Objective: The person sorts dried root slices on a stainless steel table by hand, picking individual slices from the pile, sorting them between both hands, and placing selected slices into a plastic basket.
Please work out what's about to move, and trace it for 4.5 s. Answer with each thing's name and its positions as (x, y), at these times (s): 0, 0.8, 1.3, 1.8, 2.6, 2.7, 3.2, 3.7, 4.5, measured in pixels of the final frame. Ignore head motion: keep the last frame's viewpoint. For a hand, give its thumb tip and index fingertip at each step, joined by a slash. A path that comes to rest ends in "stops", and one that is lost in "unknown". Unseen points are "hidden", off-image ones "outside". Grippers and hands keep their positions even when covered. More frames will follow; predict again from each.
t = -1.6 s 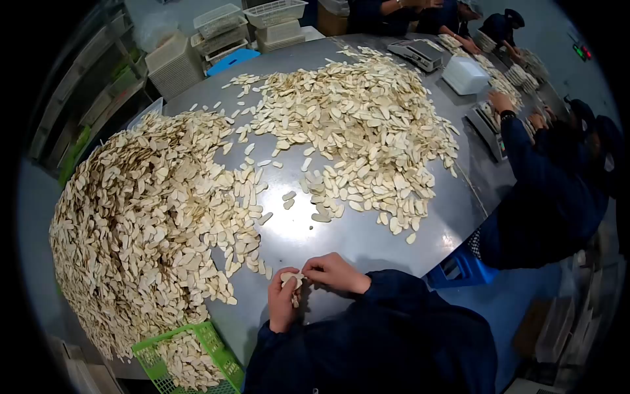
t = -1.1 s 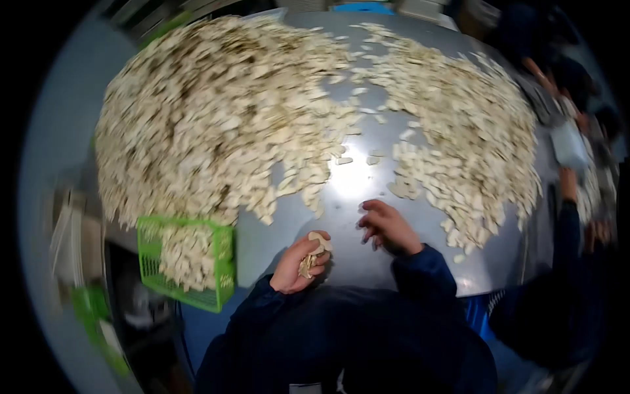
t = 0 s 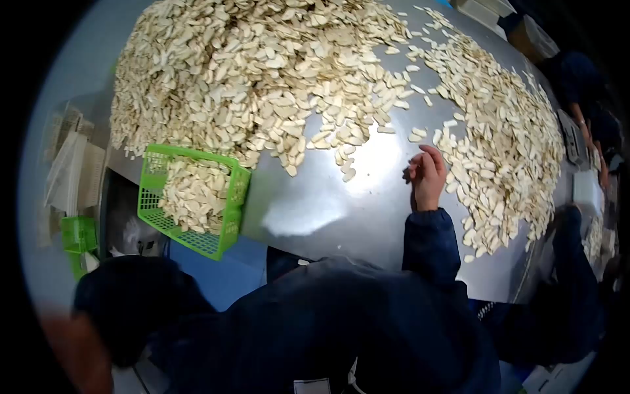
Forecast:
right hand: (425, 153)/(421, 147) (419, 157)/(414, 152) (445, 132)/(451, 127) (433, 167)/(427, 160) (431, 150)/(421, 140) (420, 165)/(403, 155) (433, 145)/(424, 135) (435, 142)/(432, 129) (447, 145)/(437, 136)

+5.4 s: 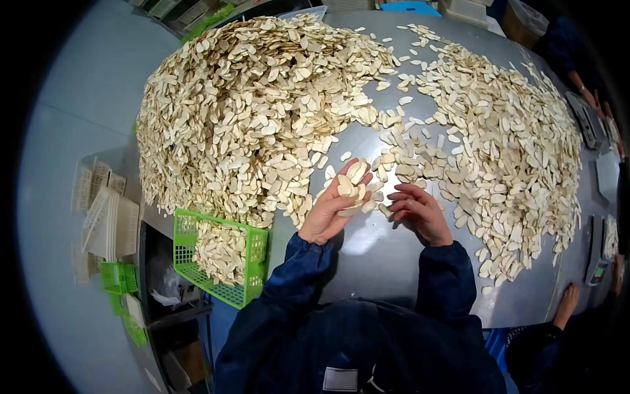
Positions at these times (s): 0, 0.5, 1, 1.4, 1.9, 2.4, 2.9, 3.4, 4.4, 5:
small bunch of pale root slices: (352, 182) (367, 197) (356, 196) (362, 201) hidden hidden hidden hidden hidden hidden
pale oval root slice: hidden hidden hidden hidden hidden hidden hidden (352, 204) (365, 210) (371, 226)
left hand: (354, 198)/(356, 162) (358, 190)/(371, 168) (328, 179)/(359, 170) (358, 203)/(369, 179) (376, 230)/(387, 208) (310, 220)/(313, 205) (357, 200)/(349, 199) (354, 212)/(350, 203) (361, 218)/(358, 210) (362, 225)/(371, 228)
right hand: (408, 201)/(397, 188) (395, 206)/(385, 193) (399, 204)/(388, 193) (397, 205)/(386, 195) (417, 199)/(416, 201) (380, 240)/(373, 222) (391, 221)/(381, 215) (361, 254)/(359, 264) (359, 256)/(356, 261) (381, 225)/(375, 227)

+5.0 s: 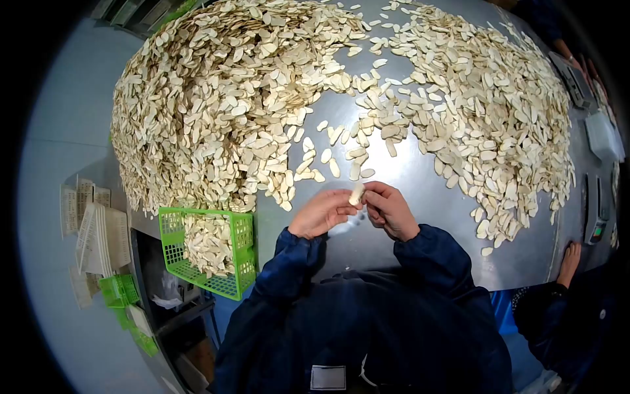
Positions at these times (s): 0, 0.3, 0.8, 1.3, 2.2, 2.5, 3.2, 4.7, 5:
pale oval root slice: (356, 194) (426, 181) (440, 171) (451, 163) (366, 209) (366, 210) (366, 210) (472, 160) (391, 191)
left hand: (347, 194)/(357, 196) (350, 189)/(348, 185) (365, 168)/(358, 156) (396, 139)/(393, 124) (399, 174)/(406, 165) (379, 137)/(380, 127) (412, 166)/(413, 159) (366, 131)/(370, 122) (388, 123)/(390, 109)
right hand: (367, 192)/(361, 195) (429, 163)/(421, 170) (371, 202)/(365, 217) (443, 158)/(435, 150) (364, 220)/(350, 218) (365, 221)/(350, 218) (364, 220)/(352, 219) (461, 154)/(459, 142) (387, 205)/(376, 203)

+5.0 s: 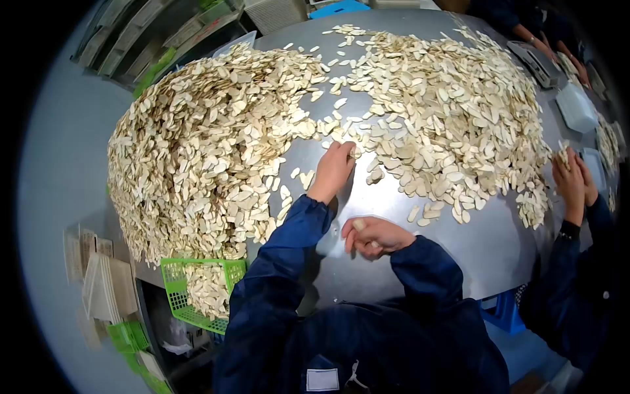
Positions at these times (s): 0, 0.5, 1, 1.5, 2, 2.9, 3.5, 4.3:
pale oval root slice: (358, 225) (457, 195) (437, 175) (415, 156) (360, 176) (389, 157) (384, 165) (377, 169)
left hand: (352, 161)/(352, 147) (357, 165)/(354, 152) (409, 164)/(413, 141) (359, 147)/(356, 124) (310, 136)/(311, 130) (320, 162)/(315, 162) (346, 146)/(343, 131) (339, 149)/(338, 141)
right hand: (356, 238)/(347, 238) (445, 194)/(449, 176) (399, 187)/(388, 182) (401, 157)/(398, 145) (356, 184)/(346, 176) (378, 161)/(372, 154) (388, 151)/(383, 157) (383, 155)/(374, 158)

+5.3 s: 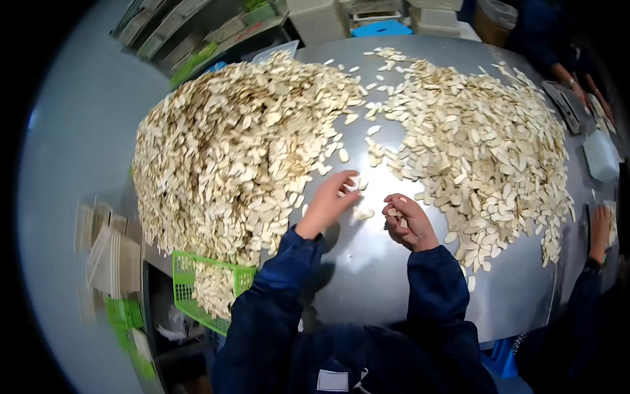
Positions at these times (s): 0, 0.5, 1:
pale oval root slice: (394, 212) (373, 234) (351, 255)
left hand: (359, 194)/(356, 176) (287, 236)/(284, 229) (342, 212)/(342, 197)
right hand: (396, 199)/(387, 199) (411, 192)/(408, 181) (348, 268)/(333, 256)

